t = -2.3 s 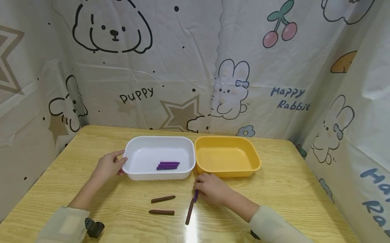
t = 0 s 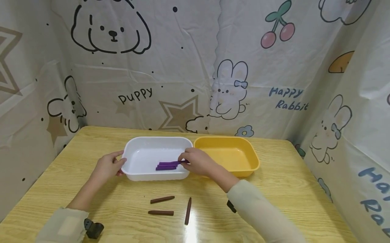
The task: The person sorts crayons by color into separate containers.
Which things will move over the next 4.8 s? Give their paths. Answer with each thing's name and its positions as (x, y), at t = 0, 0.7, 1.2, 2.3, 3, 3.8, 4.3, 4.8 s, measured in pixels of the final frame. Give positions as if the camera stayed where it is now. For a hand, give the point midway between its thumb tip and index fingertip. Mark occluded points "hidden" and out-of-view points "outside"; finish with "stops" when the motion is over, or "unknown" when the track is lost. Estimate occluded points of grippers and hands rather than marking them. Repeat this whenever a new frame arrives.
purple crayon: (179, 162) (171, 160) stops
left hand: (126, 154) (126, 154) (126, 154) (127, 154) (127, 155) (125, 155) (125, 159) (142, 169)
right hand: (181, 162) (174, 160) (173, 159) (173, 153) (200, 144) (246, 141) (251, 148) (250, 149)

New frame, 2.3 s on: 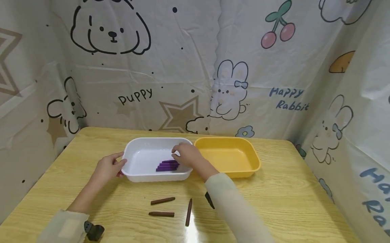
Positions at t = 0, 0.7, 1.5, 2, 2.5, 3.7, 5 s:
brown crayon: (163, 200) (163, 200) (163, 200) (163, 200) (163, 200) (163, 200) (170, 193)
left hand: (127, 155) (127, 156) (125, 156) (125, 160) (142, 170) (167, 197) (171, 192)
right hand: (173, 154) (201, 145) (246, 142) (251, 148) stops

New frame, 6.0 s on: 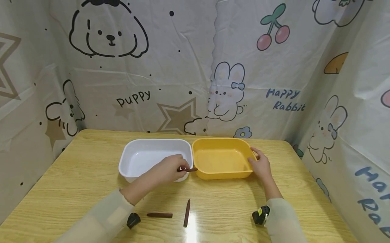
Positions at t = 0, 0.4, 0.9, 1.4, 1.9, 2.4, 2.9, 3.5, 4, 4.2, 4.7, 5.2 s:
brown crayon: (187, 170) (197, 161) (207, 156) (213, 156) (218, 162) (216, 167) (215, 167) stops
left hand: (188, 171) (197, 162) (207, 158) (212, 157) (216, 163) (212, 166) (212, 165) (213, 161) (206, 165) (202, 169) (186, 184) (171, 204)

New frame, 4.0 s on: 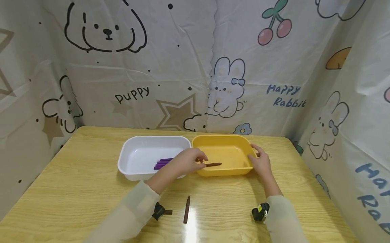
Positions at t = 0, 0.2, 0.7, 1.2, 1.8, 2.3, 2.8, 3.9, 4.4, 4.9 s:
brown crayon: (167, 212) (167, 212) (167, 212) (167, 212) (161, 213) (166, 203) (174, 186) (188, 160) (196, 154) (206, 152)
left hand: (206, 163) (201, 166) (186, 182) (171, 201) (166, 210) (169, 202) (176, 186) (190, 162) (198, 156) (207, 154)

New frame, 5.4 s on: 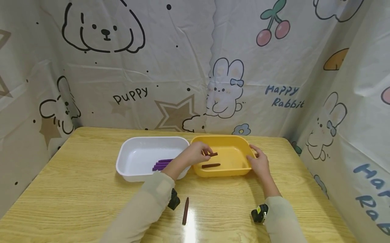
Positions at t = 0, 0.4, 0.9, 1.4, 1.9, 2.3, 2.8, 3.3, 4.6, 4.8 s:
brown crayon: (210, 155) (212, 157) (212, 158) (210, 162) stops
left hand: (211, 156) (213, 157) (212, 159) (209, 161) (213, 161) (213, 161) (209, 168) (203, 177) (189, 204) (189, 204)

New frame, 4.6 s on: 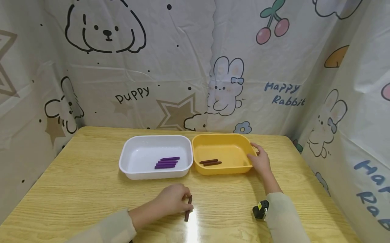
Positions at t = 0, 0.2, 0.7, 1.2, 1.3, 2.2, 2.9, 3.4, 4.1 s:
brown crayon: (188, 208) (188, 207) (189, 202) (190, 198) (191, 195) (203, 160) (214, 148) (213, 149) (212, 159)
left hand: (191, 201) (190, 201) (190, 202) (193, 198) (194, 195) (205, 161) (215, 149) (215, 149) (210, 156)

